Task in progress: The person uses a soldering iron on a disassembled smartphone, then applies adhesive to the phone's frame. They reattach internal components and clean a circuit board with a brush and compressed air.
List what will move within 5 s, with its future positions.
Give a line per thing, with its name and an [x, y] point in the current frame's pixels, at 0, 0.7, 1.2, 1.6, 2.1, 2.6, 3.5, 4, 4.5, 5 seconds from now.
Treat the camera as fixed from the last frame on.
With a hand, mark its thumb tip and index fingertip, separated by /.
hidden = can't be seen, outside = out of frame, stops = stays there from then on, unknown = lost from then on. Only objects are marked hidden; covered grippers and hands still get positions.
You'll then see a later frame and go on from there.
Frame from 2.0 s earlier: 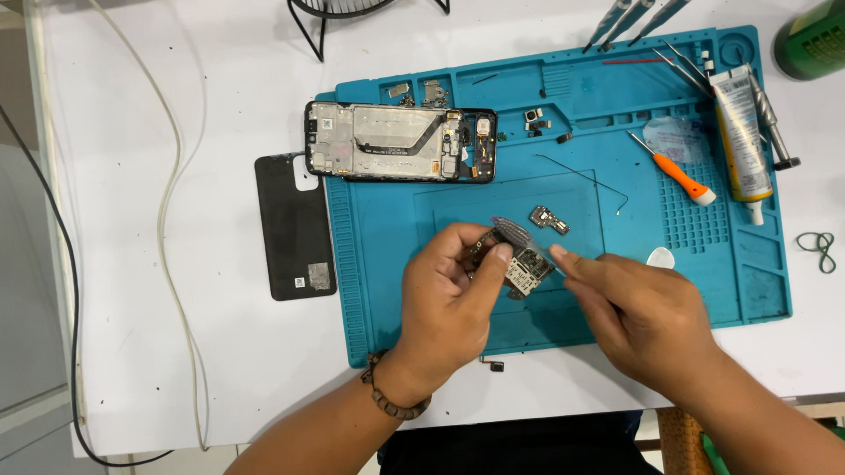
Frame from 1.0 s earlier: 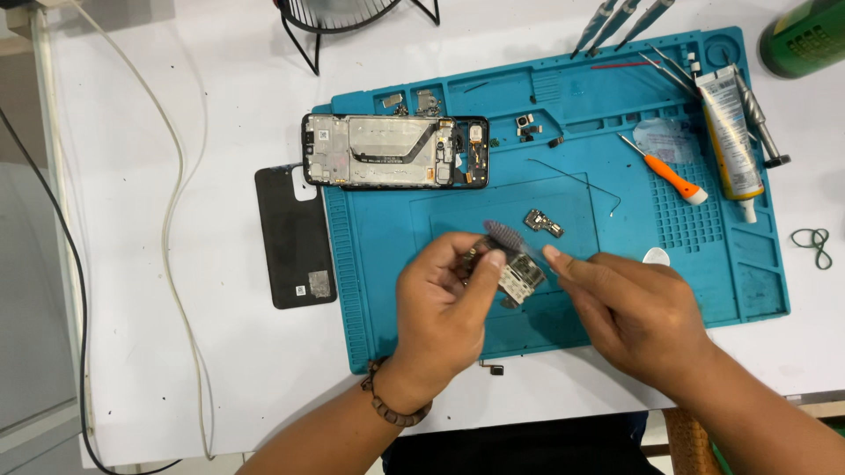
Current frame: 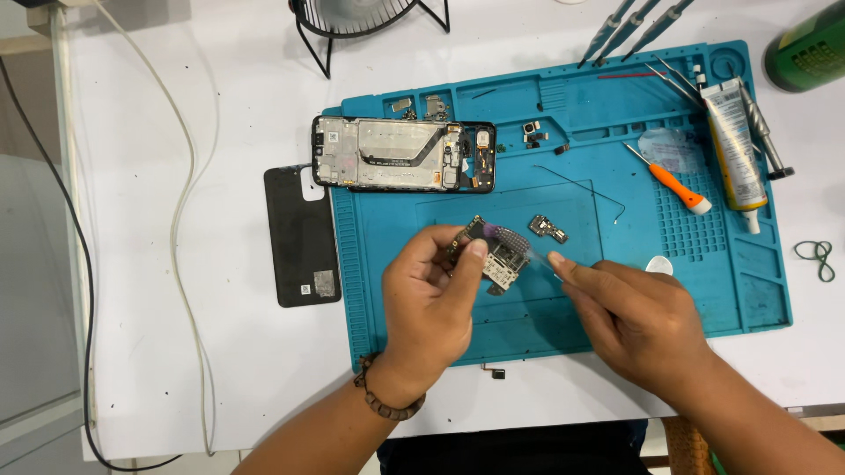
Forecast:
phone main circuit board: [494, 256] [520, 281] [510, 274] [513, 275] [520, 280] [496, 259] [521, 279] [496, 260] [507, 253] [500, 241]
left hand: [479, 246]/[479, 240] [509, 262]/[511, 271] [497, 257]/[503, 256] [501, 261]/[506, 263] [507, 265]/[511, 271] [483, 251]/[485, 242] [507, 261]/[507, 273] [482, 251]/[484, 245] [485, 253]/[502, 236] [478, 245]/[495, 228]

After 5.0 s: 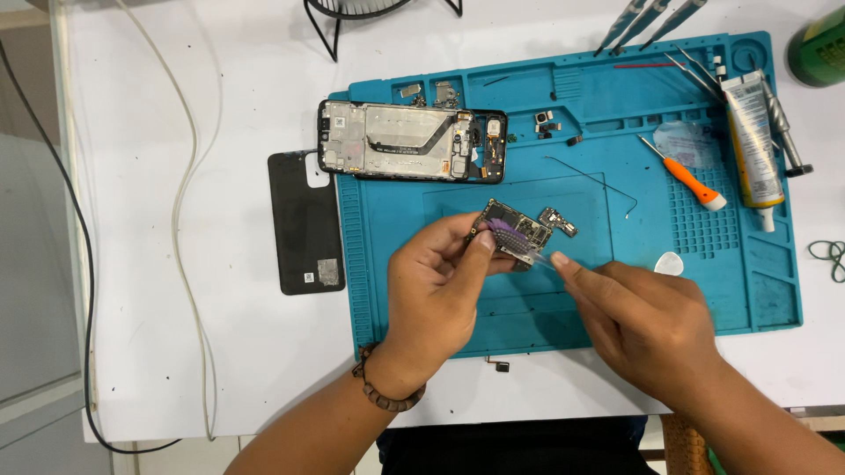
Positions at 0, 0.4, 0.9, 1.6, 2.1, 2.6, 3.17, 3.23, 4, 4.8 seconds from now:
phone main circuit board: [511, 234] [530, 247] [511, 234] [508, 239] [508, 240] [513, 244] [522, 231] [520, 232] [522, 237] [514, 234]
clear toothbrush with purple bristles: [551, 264] [548, 265] [566, 267] [575, 258] [568, 263] [561, 264] [561, 261] [541, 282] [557, 268] [566, 263]
left hand: [488, 236]/[506, 219] [512, 251]/[525, 237] [489, 238]/[496, 228] [490, 239]/[498, 226] [490, 239]/[496, 227] [496, 241]/[505, 228] [485, 238]/[508, 213] [483, 236]/[505, 213] [486, 238]/[510, 217] [472, 239]/[486, 210]
right hand: [578, 282]/[561, 258] [575, 276]/[557, 258] [587, 286]/[572, 261] [597, 272]/[581, 248] [592, 279]/[576, 256] [582, 282]/[568, 256] [575, 287]/[556, 261] [571, 293]/[552, 268] [574, 285]/[562, 261] [588, 279]/[574, 253]

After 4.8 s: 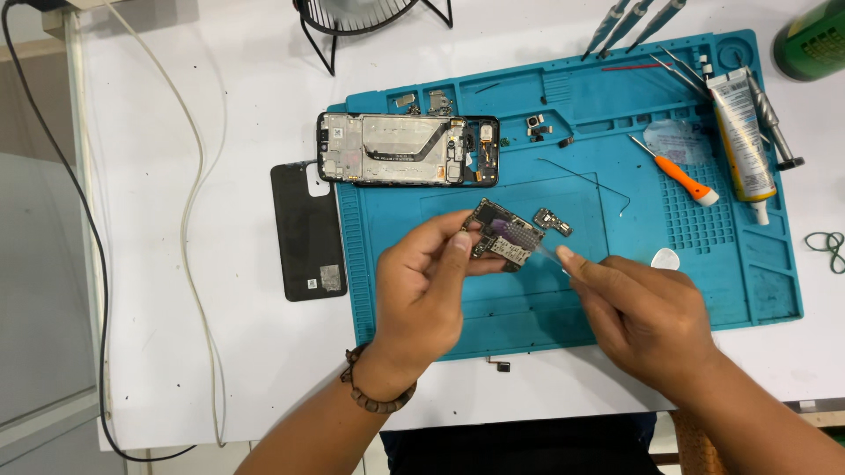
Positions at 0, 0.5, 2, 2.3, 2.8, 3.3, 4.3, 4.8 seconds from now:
phone main circuit board: [504, 235] [503, 238] [504, 237] [501, 235] [494, 232] [484, 229] [519, 259] [526, 265]
clear toothbrush with purple bristles: [558, 261] [558, 258] [547, 268] [540, 272] [557, 260] [563, 260] [551, 262] [548, 261]
left hand: [464, 240]/[478, 212] [466, 238]/[481, 215] [470, 238]/[490, 216] [467, 234]/[486, 215] [459, 233]/[477, 212] [447, 230]/[466, 209] [489, 251]/[514, 232] [499, 256]/[518, 259]
right hand: [581, 277]/[565, 252] [587, 273]/[567, 251] [569, 281]/[553, 259] [566, 283]/[544, 265] [580, 274]/[565, 254] [582, 275]/[569, 253] [582, 277]/[560, 255] [577, 274]/[553, 253]

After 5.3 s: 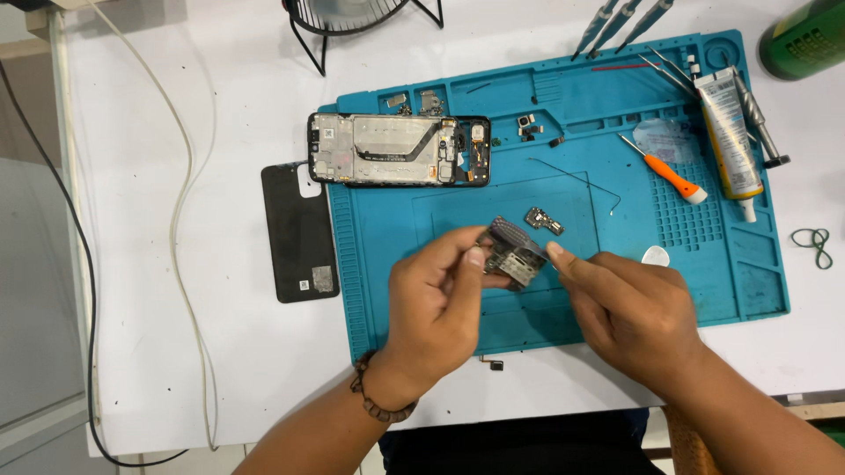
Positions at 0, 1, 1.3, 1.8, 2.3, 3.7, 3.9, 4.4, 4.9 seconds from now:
phone main circuit board: [511, 256] [497, 242] [506, 246] [507, 253] [524, 256] [480, 218] [484, 217] [497, 226] [491, 232]
clear toothbrush with purple bristles: [547, 257] [547, 210] [555, 221] [556, 229] [579, 257] [550, 227] [584, 185] [665, 131] [652, 154]
left hand: [481, 252]/[499, 228] [465, 244]/[486, 220] [476, 250]/[496, 223] [496, 256]/[497, 236] [503, 259]/[513, 250] [463, 240]/[454, 202] [465, 236]/[451, 200] [475, 243]/[473, 207] [481, 237]/[475, 219]
right hand: [575, 270]/[556, 248] [529, 238]/[521, 202] [533, 247]/[539, 248] [536, 261]/[543, 264] [546, 268]/[548, 254] [561, 242]/[552, 228] [592, 198]/[586, 187] [674, 137]/[680, 127] [769, 221]/[799, 190]

